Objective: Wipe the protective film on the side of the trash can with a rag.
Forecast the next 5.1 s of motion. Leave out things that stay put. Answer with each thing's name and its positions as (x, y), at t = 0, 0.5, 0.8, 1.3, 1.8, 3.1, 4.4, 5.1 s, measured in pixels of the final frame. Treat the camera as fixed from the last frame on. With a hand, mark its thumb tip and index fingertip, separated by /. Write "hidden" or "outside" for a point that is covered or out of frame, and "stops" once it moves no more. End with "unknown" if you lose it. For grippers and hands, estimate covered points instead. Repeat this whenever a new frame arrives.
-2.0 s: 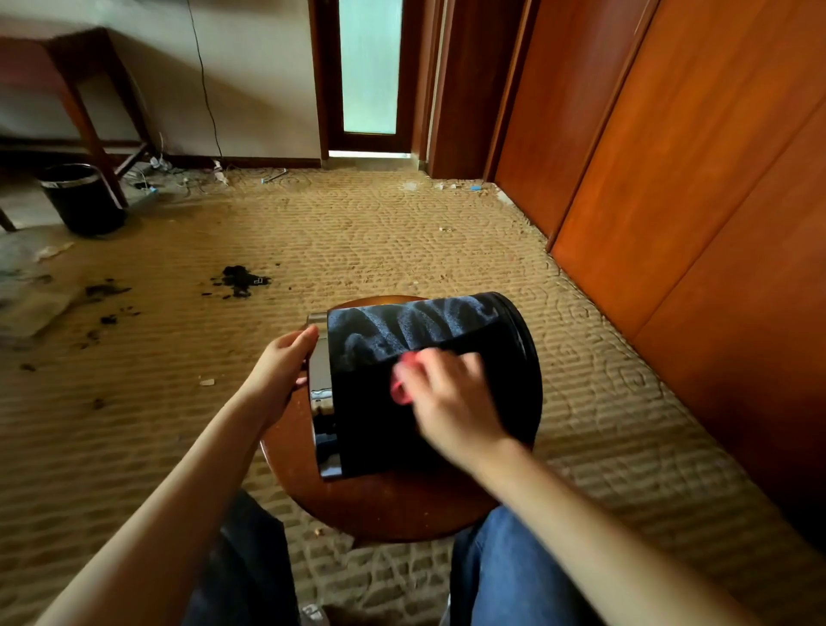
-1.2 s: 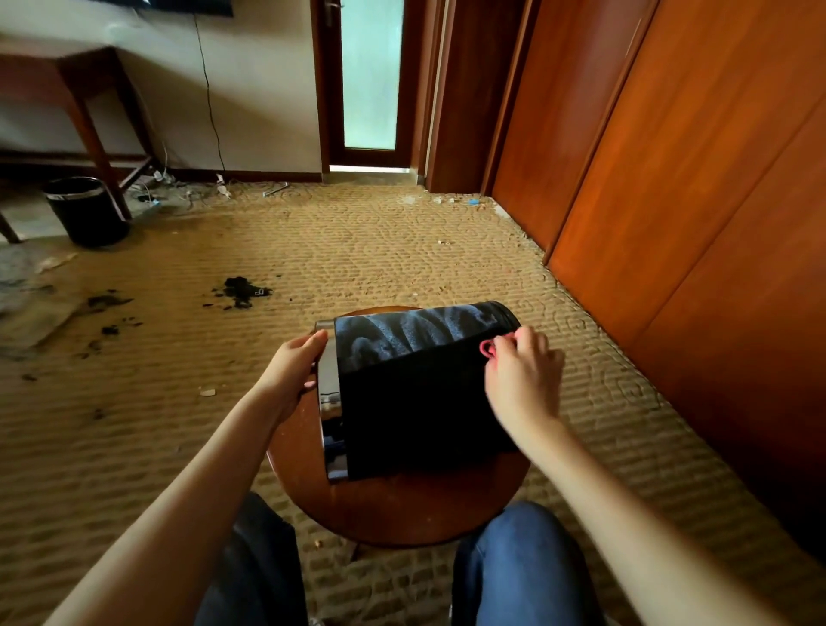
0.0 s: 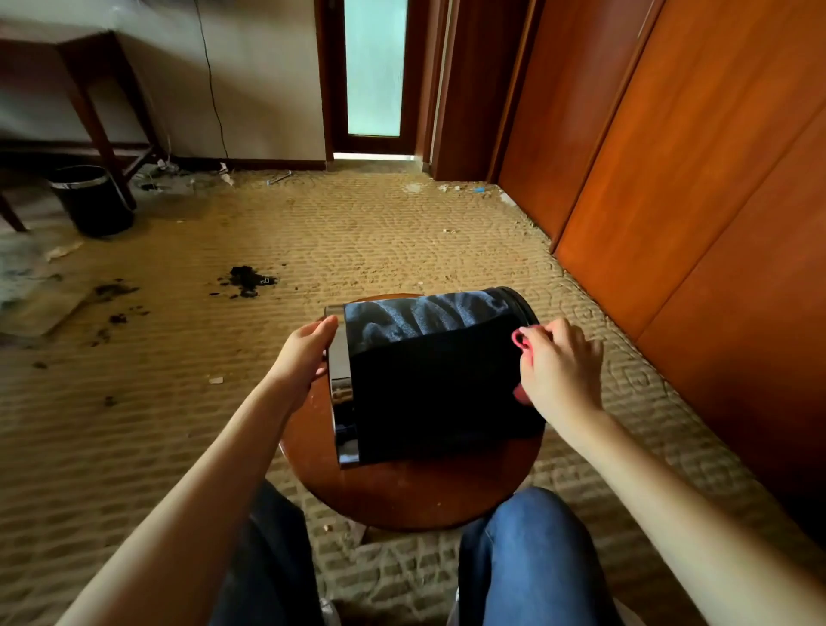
red rag: (524, 351) (436, 353) (420, 348) (518, 342) (466, 360) (504, 355) (510, 341) (514, 358)
left hand: (334, 316)/(346, 323) (333, 314)/(346, 324) (333, 316)/(346, 323) (334, 314)/(345, 322) (333, 321)/(350, 331) (332, 319)/(346, 343) (329, 325)/(338, 355) (327, 322)/(339, 350)
right hand: (534, 362)/(529, 349) (457, 366)/(449, 352) (433, 368)/(429, 362) (531, 355)/(531, 341) (485, 372)/(474, 350) (513, 358)/(506, 342) (522, 342)/(516, 324) (530, 368)/(525, 342)

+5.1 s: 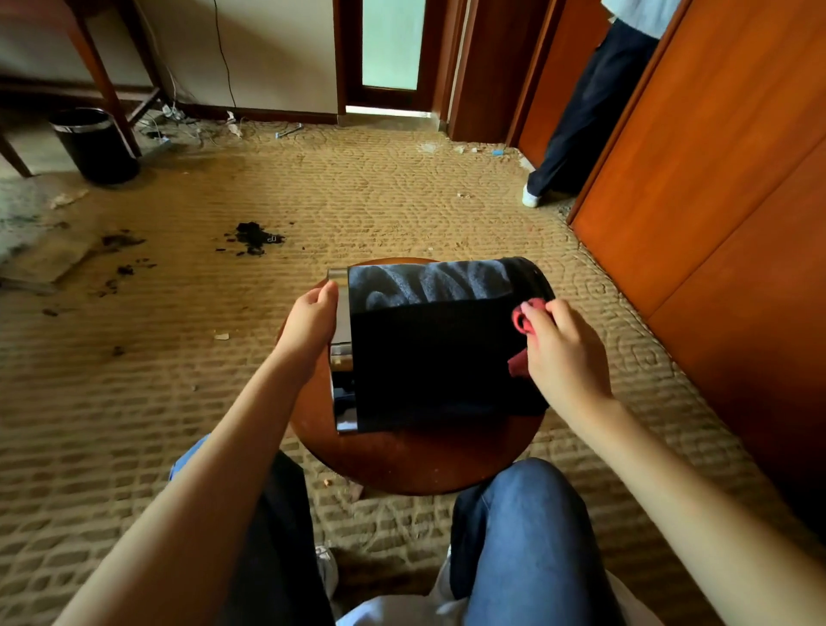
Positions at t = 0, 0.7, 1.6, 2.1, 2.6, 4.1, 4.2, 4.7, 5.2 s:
black trash can with chrome rim: (441, 343) (450, 354) (454, 356) (457, 355) (455, 354) (460, 363) (461, 362) (456, 361) (455, 358)
red rag: (524, 329) (477, 320) (354, 358) (367, 346) (444, 322) (562, 350) (560, 343) (514, 302) (511, 293)
left hand: (330, 282)/(342, 311) (340, 295)/(352, 314) (346, 309)/(342, 328) (334, 316)/(329, 285) (334, 312)/(328, 282) (341, 318)/(338, 291) (341, 317)/(340, 290) (342, 318)/(342, 293) (344, 316)/(347, 296)
right hand: (541, 341)/(538, 313) (492, 340)/(486, 322) (362, 372)/(355, 361) (389, 354)/(384, 344) (455, 340)/(451, 327) (543, 269)/(536, 261) (545, 263)/(546, 255) (530, 312)/(518, 304) (527, 292)/(510, 294)

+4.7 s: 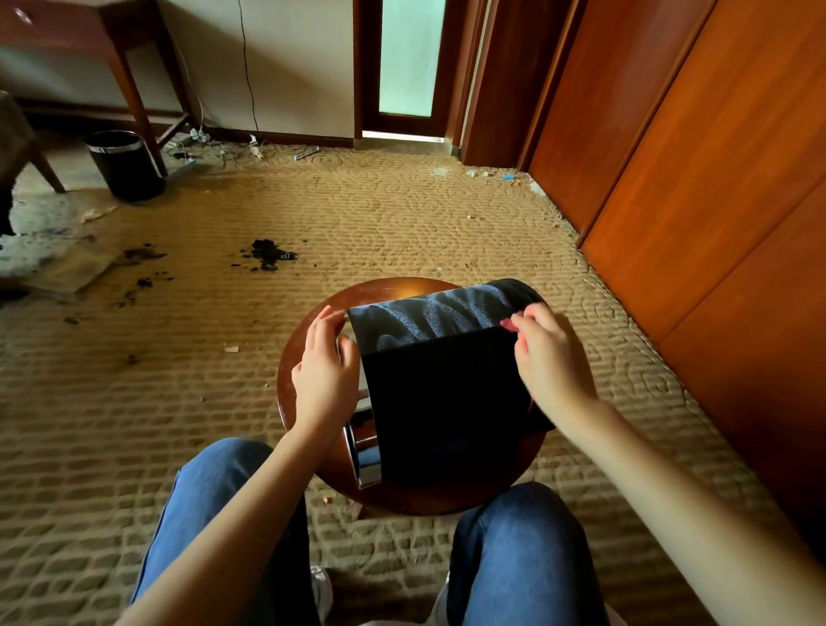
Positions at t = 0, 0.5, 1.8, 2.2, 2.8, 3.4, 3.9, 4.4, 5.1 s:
red rag: (511, 324) (508, 314) (474, 409) (466, 329) (448, 350) (438, 356) (455, 337) (543, 375) (501, 321)
right hand: (527, 334)/(515, 326) (523, 314)/(508, 316) (481, 357)/(472, 366) (480, 335)/(467, 346) (460, 356)/(448, 364) (450, 362)/(439, 370) (468, 339)/(456, 346) (537, 304)/(521, 307) (514, 322)/(505, 325)

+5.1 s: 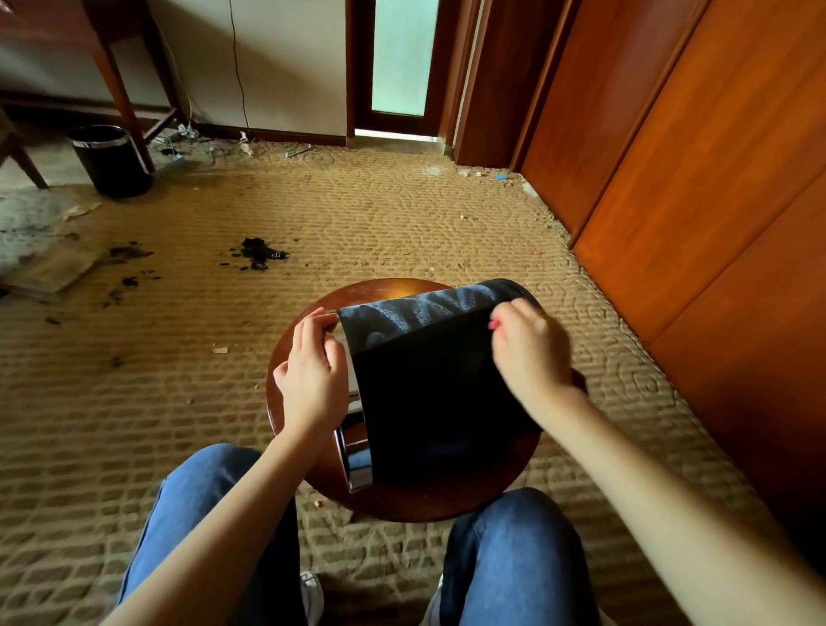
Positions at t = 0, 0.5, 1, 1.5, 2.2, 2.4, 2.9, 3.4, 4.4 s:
red rag: (496, 325) (536, 383) (407, 420) (432, 405) (380, 345) (523, 378) (496, 384) (388, 339) (472, 382)
left hand: (327, 338)/(339, 315) (319, 329)/(336, 309) (310, 310)/(328, 299) (315, 322)/(333, 304) (317, 339)/(330, 309) (320, 345)/(333, 318) (322, 339)/(333, 318) (323, 343)/(334, 316) (320, 347)/(337, 319)
right hand: (508, 326)/(499, 329) (535, 325)/(517, 326) (394, 381)/(375, 372) (351, 361)/(339, 354) (401, 352)/(386, 343) (527, 325)/(517, 314) (506, 333)/(496, 317) (405, 352)/(390, 339) (386, 353)/(376, 345)

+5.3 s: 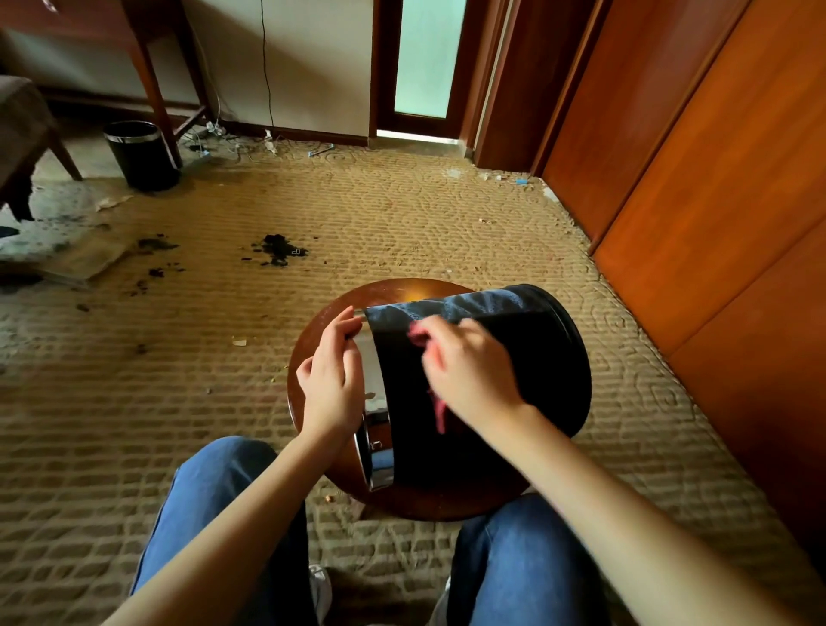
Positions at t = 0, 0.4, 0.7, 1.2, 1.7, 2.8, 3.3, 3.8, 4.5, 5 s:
red rag: (438, 394) (442, 327) (444, 403) (418, 359) (544, 372) (427, 413) (367, 331) (497, 319) (463, 338) (581, 404)
left hand: (348, 348)/(364, 318) (346, 341)/(361, 315) (347, 349)/(363, 319) (346, 344)/(360, 317) (346, 341)/(361, 314) (359, 377)/(353, 326) (353, 351)/(358, 321) (345, 341)/(362, 324) (347, 354)/(366, 335) (357, 344)/(369, 331)
right hand: (435, 346)/(420, 336) (459, 345)/(448, 330) (436, 351)/(421, 341) (440, 378)/(421, 367) (530, 308)/(515, 302) (436, 347)/(426, 340) (372, 350)/(361, 349) (513, 333)/(500, 324) (481, 356)/(467, 346) (578, 342)/(558, 327)

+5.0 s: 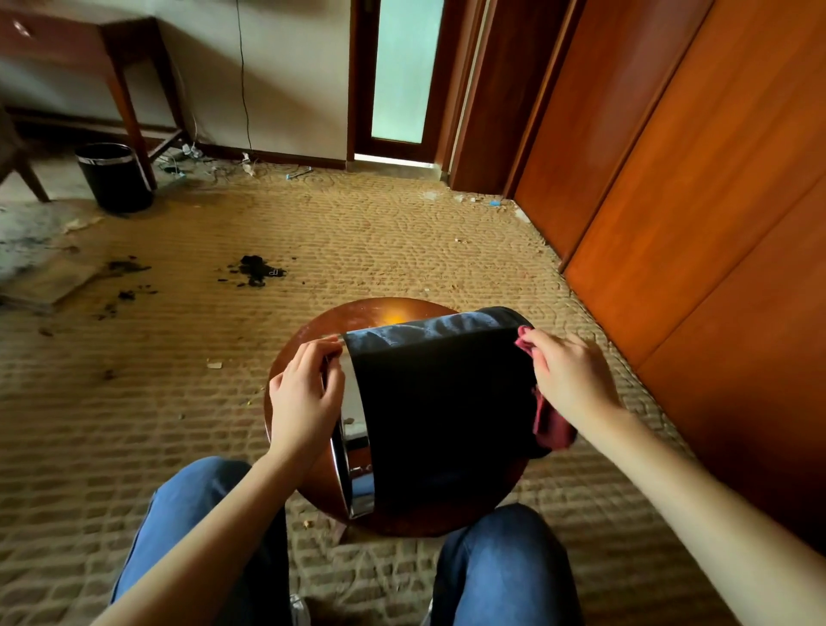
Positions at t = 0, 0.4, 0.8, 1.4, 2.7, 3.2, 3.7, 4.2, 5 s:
black trash can with chrome rim: (448, 408) (453, 420) (446, 409) (450, 412) (455, 426) (450, 410) (433, 385) (432, 383) (428, 373)
red rag: (549, 413) (539, 426) (530, 420) (527, 381) (574, 377) (573, 389) (565, 295) (533, 347) (504, 316)
left hand: (334, 361)/(345, 348) (342, 382)/(350, 356) (335, 359)/(348, 340) (337, 374)/(351, 350) (332, 360)/(339, 372) (337, 347)/(343, 355) (322, 338)/(331, 359) (322, 332)/(315, 309) (316, 314)/(325, 306)
right hand: (543, 354)/(525, 341) (533, 354)/(519, 325) (534, 366)/(522, 350) (516, 325)/(500, 308) (516, 315)/(548, 335) (524, 328)/(538, 337) (578, 225)/(604, 232) (520, 330)/(545, 340) (505, 316)/(501, 314)

